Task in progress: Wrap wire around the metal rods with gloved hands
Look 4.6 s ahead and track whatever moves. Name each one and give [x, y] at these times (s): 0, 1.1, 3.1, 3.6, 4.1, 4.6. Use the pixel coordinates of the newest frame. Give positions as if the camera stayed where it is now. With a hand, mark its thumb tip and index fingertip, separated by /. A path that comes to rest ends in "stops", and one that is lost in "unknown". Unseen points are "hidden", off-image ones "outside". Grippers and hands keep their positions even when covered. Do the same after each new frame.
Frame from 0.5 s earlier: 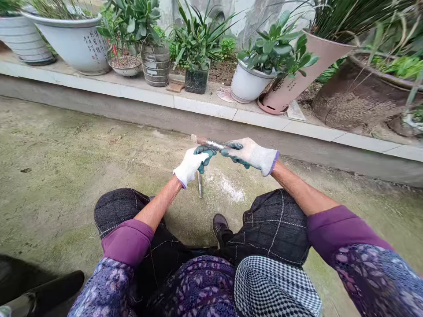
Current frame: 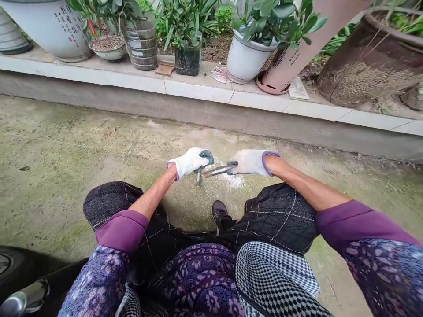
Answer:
thick metal rod wrapped with wire: [221, 169] [217, 154] [221, 160] [200, 122] [186, 139] [182, 132]
thin metal rod wrapped with wire: [198, 176] [192, 178] [203, 180] [209, 177] [215, 166] [220, 163]
left hand: [209, 163]/[210, 165] [207, 159]/[212, 159] [218, 158]/[217, 161] [192, 129]/[192, 129] [192, 120]/[189, 127] [191, 117]/[194, 127]
right hand: [231, 173]/[235, 173] [224, 162]/[222, 170] [222, 163]/[223, 162] [194, 126]/[200, 131] [195, 120]/[192, 118] [200, 135]/[199, 138]

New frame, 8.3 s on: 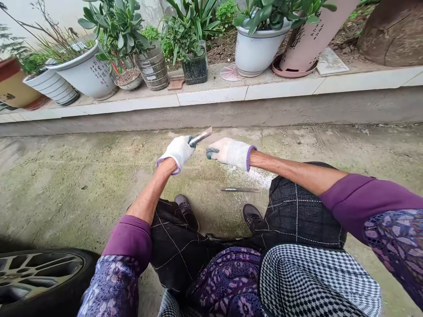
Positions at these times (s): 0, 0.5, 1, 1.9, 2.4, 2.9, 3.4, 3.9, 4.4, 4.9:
thick metal rod wrapped with wire: [189, 144] [205, 157] [191, 144] [190, 141] [191, 140] [191, 140] [203, 154] [192, 137] [203, 155] [190, 140]
thin metal rod wrapped with wire: [240, 190] [243, 191] [239, 192] [232, 190] [229, 186] [228, 185] [225, 190] [225, 188] stops
left hand: [193, 148]/[193, 147] [209, 167]/[208, 165] [195, 150]/[195, 149] [198, 150]/[198, 145] unknown
right hand: [210, 156]/[212, 160] [219, 145]/[218, 149] [207, 158]/[211, 162] [209, 148]/[207, 152] [217, 144]/[217, 145] [211, 148]/[207, 152] [216, 147]/[217, 151] [207, 145]/[205, 149] [216, 144]/[216, 148] [205, 153]/[203, 157]

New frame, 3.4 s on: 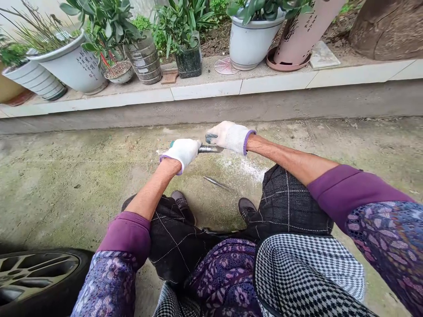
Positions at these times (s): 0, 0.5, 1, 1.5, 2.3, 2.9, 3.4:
thick metal rod wrapped with wire: [198, 150] [186, 133] [198, 151] [184, 135] [191, 138] [195, 149] hidden
thin metal rod wrapped with wire: [220, 185] [219, 183] [219, 184] [217, 182] [214, 185] [210, 186] [207, 184]
left hand: [193, 149]/[194, 149] [190, 136]/[190, 136] [195, 151]/[196, 151] [185, 138]/[184, 138] [194, 142]/[194, 143] [191, 149]/[193, 149] unknown
right hand: [211, 142]/[212, 145] [201, 140]/[199, 144] [211, 139]/[210, 143] [199, 149]/[197, 152] [198, 140]/[202, 144] [207, 137]/[206, 140] [195, 145]/[194, 149]

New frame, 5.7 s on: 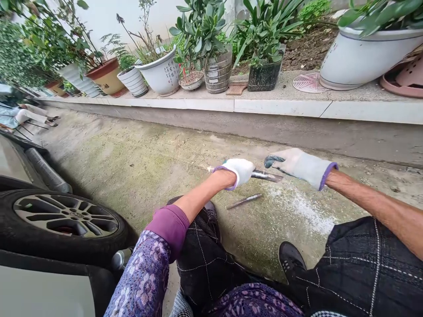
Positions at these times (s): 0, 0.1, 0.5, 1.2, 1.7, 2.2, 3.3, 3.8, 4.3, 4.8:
thick metal rod wrapped with wire: [251, 173] [252, 171] [246, 153] [256, 173] [254, 166] [243, 171] [248, 178] [245, 149] [257, 176] [241, 155]
thin metal rod wrapped with wire: hidden [242, 202] [241, 203] [243, 201] [240, 200] [242, 201] hidden [251, 194] [253, 192] [254, 190]
left hand: [245, 174]/[245, 175] [250, 177]/[251, 178] [249, 161]/[249, 162] [257, 183]/[255, 185] [254, 175]/[254, 177] [239, 175]/[241, 176] [244, 177]/[245, 179] [247, 158]/[251, 156] [252, 177]/[254, 179] [238, 156]/[239, 156]

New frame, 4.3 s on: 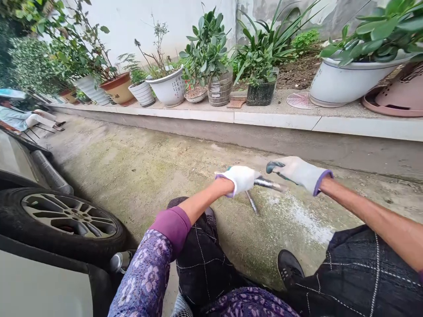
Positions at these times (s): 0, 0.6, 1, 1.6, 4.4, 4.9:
thick metal rod wrapped with wire: [254, 180] [239, 161] [249, 167] [245, 159] hidden [251, 169]
thin metal rod wrapped with wire: [250, 195] [252, 192] [263, 192] [258, 191] [265, 211] [266, 208]
left hand: [249, 181]/[252, 183] [237, 161]/[238, 162] [245, 168]/[247, 168] [241, 163]/[244, 156] unknown

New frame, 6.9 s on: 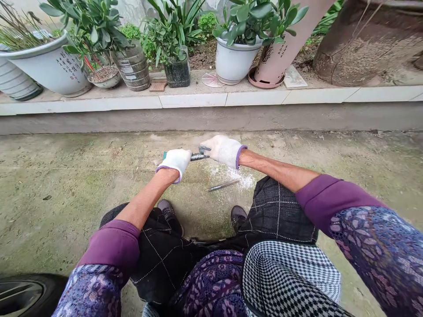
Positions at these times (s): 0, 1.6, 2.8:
right hand: [204, 152]/[204, 155] [197, 159]/[198, 164] [196, 160]/[198, 165]

